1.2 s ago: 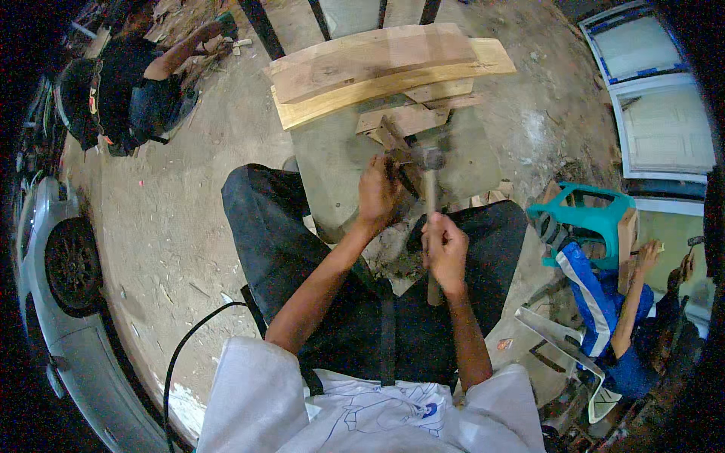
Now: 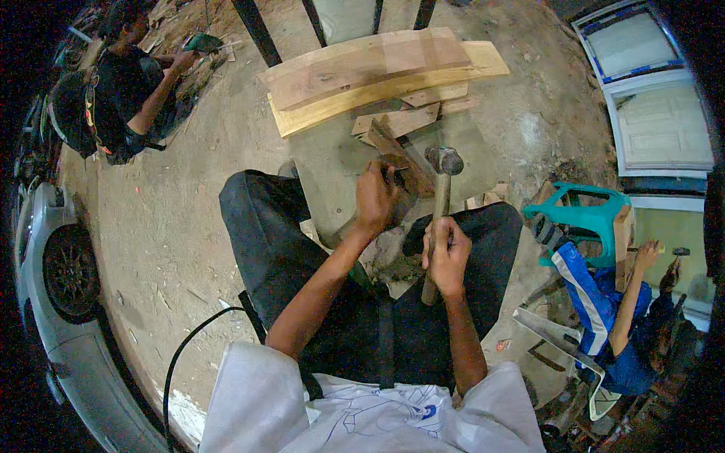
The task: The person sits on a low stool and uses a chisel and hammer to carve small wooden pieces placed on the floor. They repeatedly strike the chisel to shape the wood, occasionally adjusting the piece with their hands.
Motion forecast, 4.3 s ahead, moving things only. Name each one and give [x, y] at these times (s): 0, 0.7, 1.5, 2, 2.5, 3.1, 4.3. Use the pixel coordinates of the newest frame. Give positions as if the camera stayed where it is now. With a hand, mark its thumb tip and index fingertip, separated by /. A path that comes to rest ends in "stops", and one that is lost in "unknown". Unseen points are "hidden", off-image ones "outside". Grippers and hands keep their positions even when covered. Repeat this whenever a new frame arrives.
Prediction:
wooden-handled hammer: [441, 206] [426, 208] [442, 210] [428, 212] [426, 213] [425, 209] [499, 164]
small dark metal chisel: [393, 173] [395, 174] [393, 175] [388, 175] [392, 177] [386, 172] [313, 175]
left hand: [392, 171]/[388, 168] [394, 173]/[390, 169] [395, 170]/[390, 167] [394, 169]/[391, 166] [393, 171]/[389, 169] [391, 168]/[389, 169] [322, 176]/[322, 178]
right hand: [434, 217]/[425, 229] [428, 219]/[422, 232] [437, 220]/[426, 236] [429, 216]/[421, 231] [429, 223]/[422, 237] [424, 217]/[417, 233] [492, 150]/[497, 156]

